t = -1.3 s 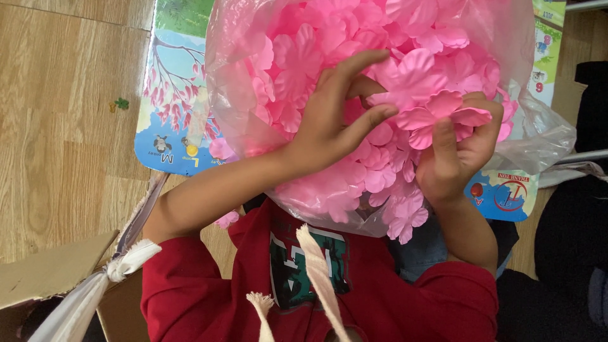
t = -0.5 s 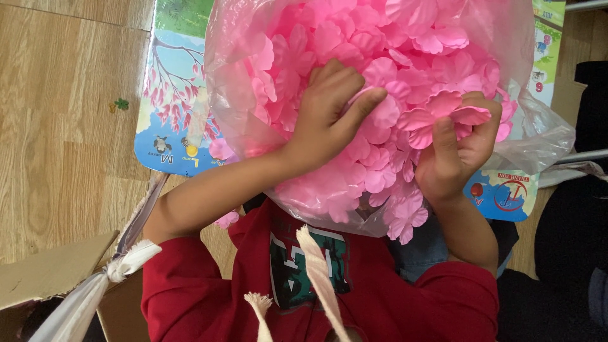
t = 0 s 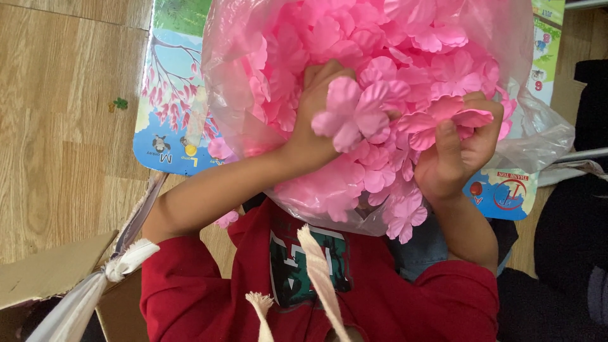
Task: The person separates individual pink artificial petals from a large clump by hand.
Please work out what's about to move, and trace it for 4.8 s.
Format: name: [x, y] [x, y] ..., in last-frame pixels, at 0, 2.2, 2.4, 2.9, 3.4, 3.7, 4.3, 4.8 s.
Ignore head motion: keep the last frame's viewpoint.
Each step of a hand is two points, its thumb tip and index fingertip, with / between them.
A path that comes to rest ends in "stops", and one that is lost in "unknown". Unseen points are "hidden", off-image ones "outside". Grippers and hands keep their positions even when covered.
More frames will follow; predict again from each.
stack of pink fabric petals: [444, 120] [418, 110] [419, 108] [422, 110] [421, 111] [421, 115] [420, 114] [419, 104]
left hand: [365, 104]/[350, 108] [400, 114]/[386, 113] [401, 114]/[387, 114] [402, 116]/[390, 117] [402, 117]/[389, 120] [403, 120]/[391, 121] [404, 121]/[390, 122] [401, 118]/[391, 116]
right hand: [444, 117]/[458, 114] [542, 293]/[521, 293] [550, 282]/[539, 280] [540, 282]/[543, 286] [538, 273]/[552, 275] [517, 250]/[518, 246] [526, 310]/[513, 308] [470, 120]/[463, 110]

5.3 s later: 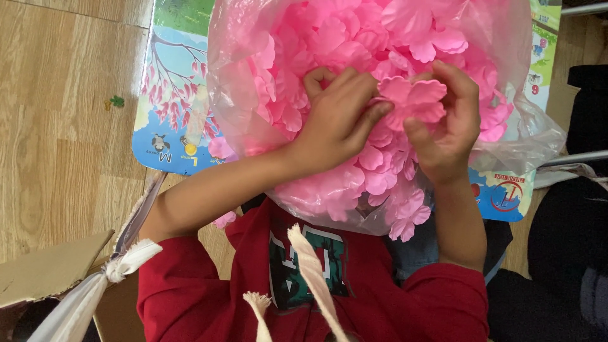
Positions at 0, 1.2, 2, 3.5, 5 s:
stack of pink fabric petals: [410, 101] [487, 91] [430, 132] [426, 130] [426, 138]
left hand: [388, 102]/[371, 112] [380, 85]/[376, 69] [413, 149]/[406, 121] [409, 133]/[397, 127] [412, 149]/[415, 114]
right hand: [410, 113]/[438, 67] [486, 94]/[486, 102] [425, 137]/[437, 140] [416, 149]/[434, 132] [419, 140]/[426, 140]

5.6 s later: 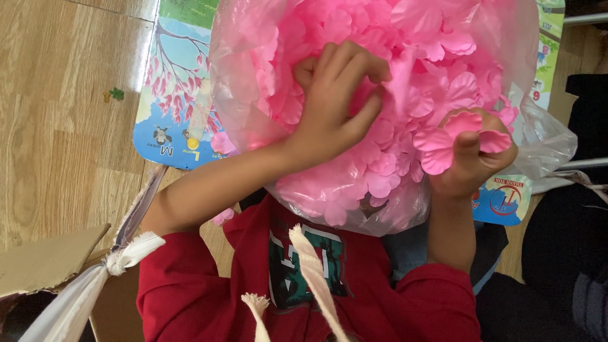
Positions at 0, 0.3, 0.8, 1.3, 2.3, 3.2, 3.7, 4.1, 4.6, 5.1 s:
stack of pink fabric petals: [461, 141] [471, 119] [439, 137] [426, 122] [450, 124] [438, 117] [433, 131] [427, 139] [424, 137] [419, 142]
left hand: [375, 91]/[380, 86] [381, 112]/[400, 99] [419, 164]/[420, 112] [400, 126]/[405, 105] [430, 140]/[424, 110] [413, 121]/[414, 119] [424, 137]/[406, 126] [412, 116]/[389, 126] [407, 104]/[398, 112] [411, 106]/[387, 120]
right hand: [466, 131]/[468, 135] [487, 114]/[477, 136] [437, 134]/[446, 147] [436, 112]/[424, 112] [423, 131]/[452, 133] [410, 128]/[435, 129] [401, 125]/[436, 148] [418, 153]/[440, 156] [417, 150]/[432, 165] [402, 151]/[424, 171]

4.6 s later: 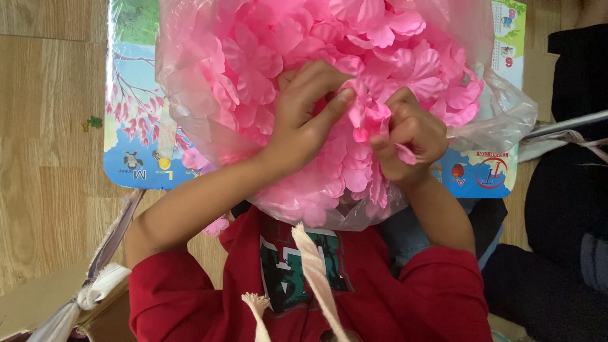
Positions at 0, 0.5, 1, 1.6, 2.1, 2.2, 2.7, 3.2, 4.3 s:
stack of pink fabric petals: [378, 122] [375, 128] [409, 125] [411, 105] [399, 102] [407, 96] [430, 73] [397, 106] [391, 152]
pink fabric petal: hidden hidden hidden hidden [357, 83] [354, 85] [320, 104] [341, 119] [324, 68]
left hand: [352, 91]/[350, 101] [359, 93]/[340, 110] [351, 84]/[348, 103] [376, 128]/[378, 70] [361, 96]/[367, 87] [358, 97]/[365, 91] [329, 96]/[332, 103] [387, 141]/[371, 102] [343, 75]/[341, 69]
right hand: [373, 136]/[394, 149] [361, 139]/[387, 156] [402, 114]/[406, 125] [412, 92]/[425, 78] [405, 100]/[406, 98] [417, 87]/[413, 97] [441, 70]/[425, 88] [391, 99]/[413, 113] [373, 145]/[400, 160]

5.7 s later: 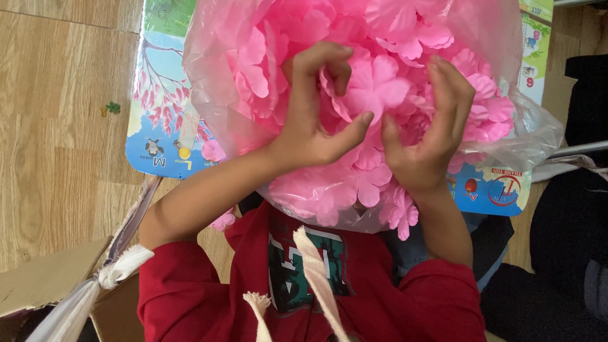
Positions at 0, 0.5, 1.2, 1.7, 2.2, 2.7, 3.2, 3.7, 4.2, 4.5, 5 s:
pink fabric petal: [375, 87] [305, 65] stops
small stack of pink fabric petals: hidden [368, 107] [370, 115] [375, 117] [404, 121] [409, 122] [428, 125] [424, 133] [392, 81] [392, 87] [394, 115]
pink fabric petal: hidden hidden hidden hidden hidden hidden hidden hidden [453, 103] [478, 99] [478, 99]
left hand: [367, 109]/[346, 57] [362, 135]/[367, 93] [365, 143]/[373, 102] [364, 144]/[374, 101] [380, 114]/[392, 103] [395, 127]/[410, 98] [395, 148]/[401, 99] [401, 140]/[415, 130] [370, 81]/[375, 82] [367, 88]/[375, 91] [380, 101]/[387, 99]
right hand: [395, 106]/[428, 70] [408, 133]/[390, 109] [392, 121]/[395, 114] [391, 130]/[396, 118] [395, 133]/[441, 94] [407, 112]/[417, 112] [420, 130]/[426, 128] [400, 144]/[419, 145] [459, 105]/[447, 107] [409, 104]/[508, 70] [387, 121]/[414, 96]

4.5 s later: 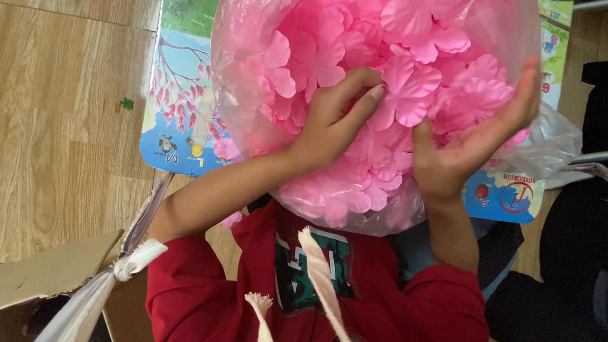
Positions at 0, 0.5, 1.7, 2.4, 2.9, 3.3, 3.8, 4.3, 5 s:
small stack of pink fabric petals: [403, 92] [404, 120] [392, 112] [488, 104] [470, 103] [419, 125] [418, 110] [418, 108] [436, 131]
pink fabric petal: hidden hidden hidden [415, 111] [395, 102] hidden hidden hidden hidden
left hand: [378, 92]/[385, 96] [390, 106]/[398, 104] [405, 137]/[375, 127] [400, 111]/[394, 120] [394, 100]/[380, 71] [410, 140]/[412, 115] [408, 128]/[408, 90] [410, 129]/[402, 88] [415, 157]/[418, 121]
right hand: [419, 109]/[523, 77] [396, 125]/[425, 102] [388, 134]/[411, 113] [497, 106]/[493, 95] [466, 106]/[487, 113] [400, 132]/[433, 136] [424, 119]/[429, 107] [410, 127]/[432, 103] [443, 133]/[452, 139]

